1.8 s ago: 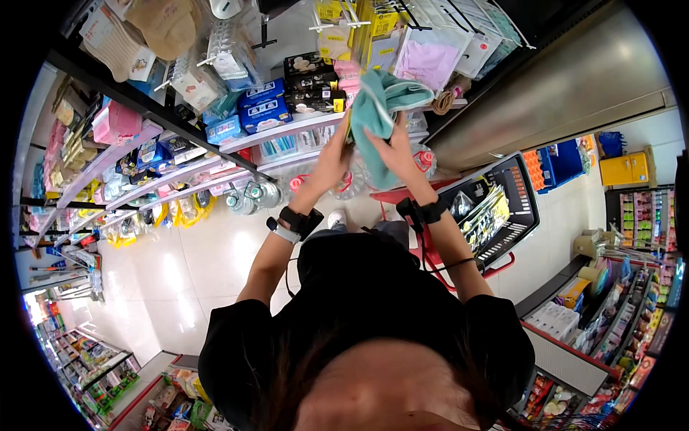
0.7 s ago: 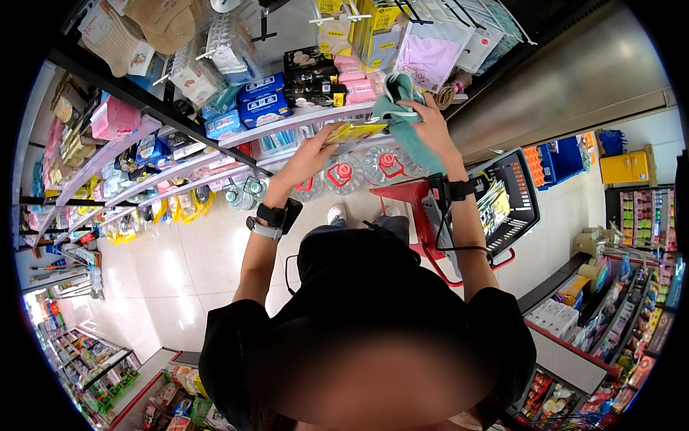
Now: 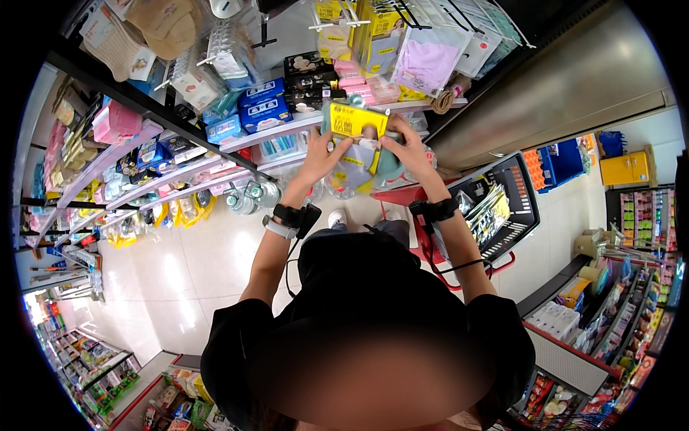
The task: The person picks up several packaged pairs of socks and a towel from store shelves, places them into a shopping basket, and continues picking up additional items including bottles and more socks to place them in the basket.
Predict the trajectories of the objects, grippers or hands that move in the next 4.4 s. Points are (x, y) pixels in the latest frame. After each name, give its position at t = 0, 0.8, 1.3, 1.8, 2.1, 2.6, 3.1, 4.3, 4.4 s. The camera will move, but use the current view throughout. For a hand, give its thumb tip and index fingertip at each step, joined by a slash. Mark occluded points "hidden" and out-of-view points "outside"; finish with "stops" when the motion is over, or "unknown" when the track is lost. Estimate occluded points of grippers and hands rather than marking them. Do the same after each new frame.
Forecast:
teal cleaning cloth: (385, 159) (344, 185) (332, 129) (320, 146) (311, 141) (318, 157) (322, 162) (413, 182) (412, 183)
yellow pack of gray socks: (354, 149) (382, 113) (375, 159) (375, 138) (382, 67) (354, 48) (335, 34) stops
left hand: (347, 144)/(338, 129) (359, 168)/(340, 150) (332, 137)/(321, 133) (326, 147)/(317, 147) (313, 145)/(303, 148) (317, 160)/(308, 161) (321, 169)/(311, 170) (417, 182)/(417, 175) (417, 183)/(417, 175)
right hand: (381, 139)/(381, 124) (417, 94)/(406, 95) (375, 139)/(375, 138) (373, 124)/(380, 120) (384, 50)/(394, 52) (357, 35)/(371, 40) (339, 34)/(341, 39) (461, 212)/(485, 204) (459, 211)/(485, 205)

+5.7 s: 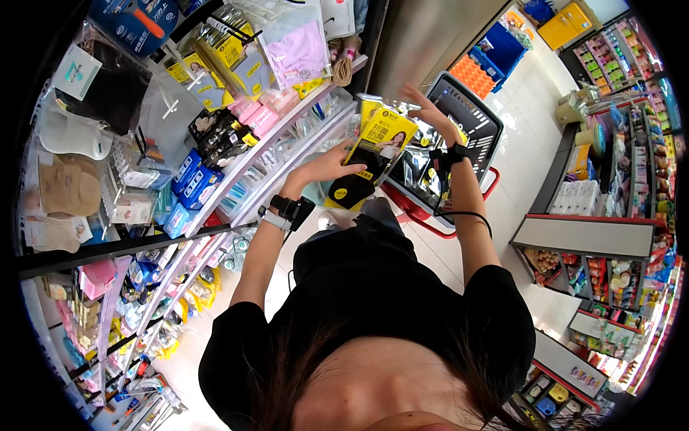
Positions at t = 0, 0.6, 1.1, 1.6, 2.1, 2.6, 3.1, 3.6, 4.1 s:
teal cleaning cloth: (326, 191) (317, 197) (371, 152) (346, 164) (308, 169) (313, 129) (339, 113) (260, 148) (292, 189)
yellow pack of black socks: (371, 156) (332, 145) (321, 138) (254, 142) (263, 125) (297, 161) (308, 158) (295, 152) (294, 79)
yellow pack of black socks: (369, 110) (440, 142) (432, 157) stops
left hand: (364, 166)/(364, 155) (330, 151)/(333, 149) (322, 148)/(315, 135) (260, 153)/(260, 146) (274, 151)/(284, 139) (297, 174)/(295, 159) (290, 160)/(293, 143) (288, 155)/(280, 144) (298, 177)/(286, 166)
right hand: (406, 118)/(403, 87) (454, 134)/(476, 130) (360, 167)/(346, 154) (339, 159)/(354, 130) (319, 174)/(315, 144) (318, 128)/(322, 89) (335, 139)/(329, 122) (306, 133)/(306, 115) (302, 55)/(306, 38)

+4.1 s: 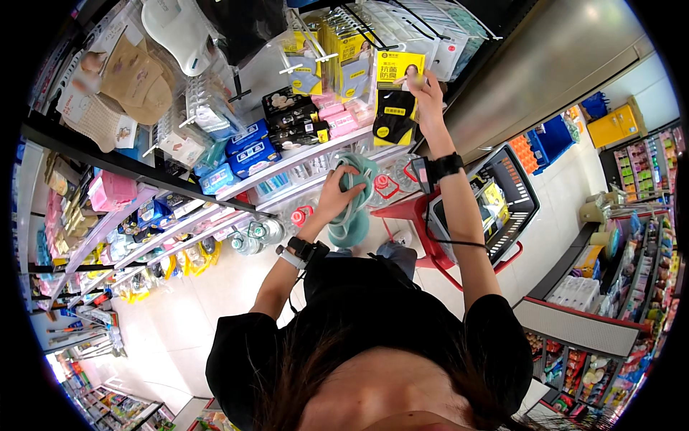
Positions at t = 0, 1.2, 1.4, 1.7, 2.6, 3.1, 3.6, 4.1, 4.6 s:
teal cleaning cloth: (352, 196) (335, 197) (338, 196) (348, 197) (342, 204) (359, 202) (413, 211) (418, 226) (399, 192)
yellow pack of black socks: (396, 99) (360, 81) (365, 77) (360, 82) (376, 70) (355, 69) stops
yellow pack of black socks: (493, 208) (493, 208) (493, 208) (493, 208) (493, 208) (493, 208) (485, 207) (421, 148) (343, 139)
left hand: (362, 187)/(355, 173) (341, 193)/(334, 179) (345, 192)/(338, 178) (353, 194)/(348, 181) (347, 200)/(341, 186) (364, 195)/(361, 184) (421, 198)/(424, 197) (405, 183)/(402, 173) (351, 169)/(349, 162)
right hand: (410, 81)/(417, 68) (371, 67)/(379, 54) (374, 63)/(383, 50) (360, 65)/(362, 57) (382, 53)/(387, 43) (395, 140)/(392, 133) (447, 225)/(479, 222) (434, 184)/(445, 167) (411, 188)/(409, 176)

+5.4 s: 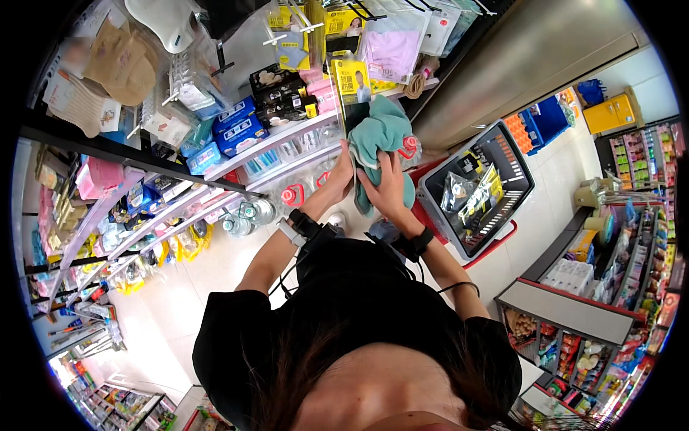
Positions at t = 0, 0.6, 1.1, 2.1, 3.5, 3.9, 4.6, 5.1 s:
teal cleaning cloth: (381, 145) (384, 151) (396, 129) (380, 142) (353, 179) (336, 162) (349, 169) (413, 178)
yellow pack of black socks: (352, 99) (363, 138) (360, 151) (358, 127) (386, 104) (370, 58) (348, 46) (348, 46)
left hand: (348, 140)/(365, 142) (357, 149)/(358, 133) (356, 151)/(357, 133) (355, 127)/(354, 104) (366, 182)/(343, 145) (341, 177)/(317, 148) (350, 173)/(327, 141) (413, 176)/(423, 163)
right hand: (360, 172)/(376, 148) (375, 147)/(396, 119) (400, 120)/(410, 99) (366, 156)/(363, 132) (403, 82)/(407, 67) (381, 40)/(386, 24) (398, 132)/(398, 123) (450, 208)/(472, 210)

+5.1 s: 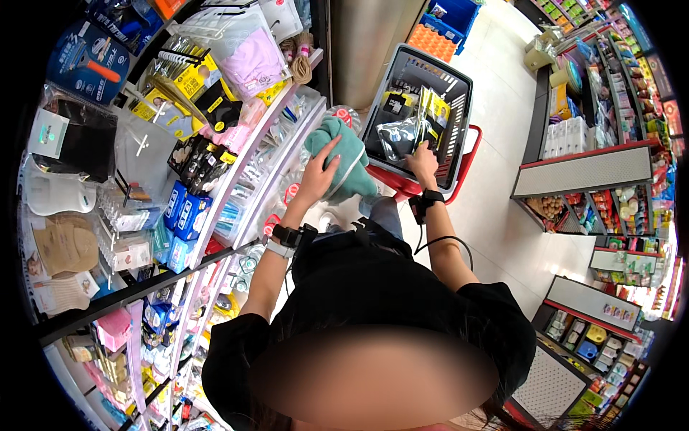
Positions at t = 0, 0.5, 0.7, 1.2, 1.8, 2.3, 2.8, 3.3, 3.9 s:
teal cleaning cloth: (340, 158) (358, 147) (337, 175) (329, 166) (290, 163) (281, 152) (293, 133) (273, 163) (265, 154)
yellow pack of black socks: (426, 121) (281, 133) (252, 138) (228, 155) (210, 142) (240, 176) (260, 167) (232, 179) (261, 194)
left hand: (339, 157)/(341, 138) (318, 148)/(318, 144) (296, 160)/(293, 152) (283, 166)/(269, 153) (282, 173)/(270, 157) (274, 173)/(258, 154) (273, 182)/(263, 164) (240, 175)/(241, 154) (271, 181)/(257, 160)
right hand: (405, 154)/(427, 142) (325, 180)/(317, 163) (348, 132)/(341, 130) (331, 149)/(317, 160) (295, 178)/(285, 147) (292, 153)/(266, 134) (285, 128)/(282, 115) (281, 189)/(263, 151) (267, 169)/(252, 139)

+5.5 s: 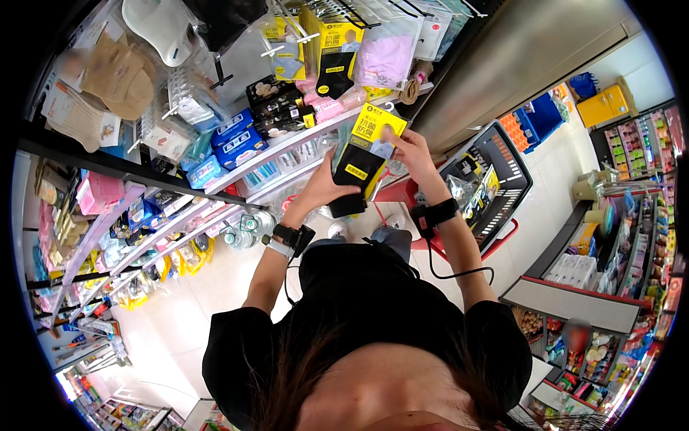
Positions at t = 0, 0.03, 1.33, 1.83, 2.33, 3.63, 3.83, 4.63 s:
teal cleaning cloth: (342, 140) (342, 140) (324, 161) (342, 160) (393, 173) (406, 150) (373, 203) (418, 140)
yellow pack of black socks: (364, 158) (366, 158) (360, 63) (347, 57) stops
yellow pack of black socks: (483, 192) (483, 192) (483, 192) (483, 192) (489, 195) (375, 127) (394, 137) (400, 144)
left hand: (357, 187)/(335, 145) (358, 192)/(338, 148) (328, 163)/(308, 143) (350, 166)/(334, 141) (393, 175)/(401, 156) (370, 158)/(346, 124) (375, 154)/(369, 121) (372, 140)/(384, 133)
right hand: (393, 130)/(388, 127) (394, 128)/(390, 126) (368, 42)/(370, 29) (378, 118)/(381, 105) (451, 198)/(476, 206) (407, 163)/(391, 160) (396, 161)/(379, 157) (392, 161)/(394, 138)

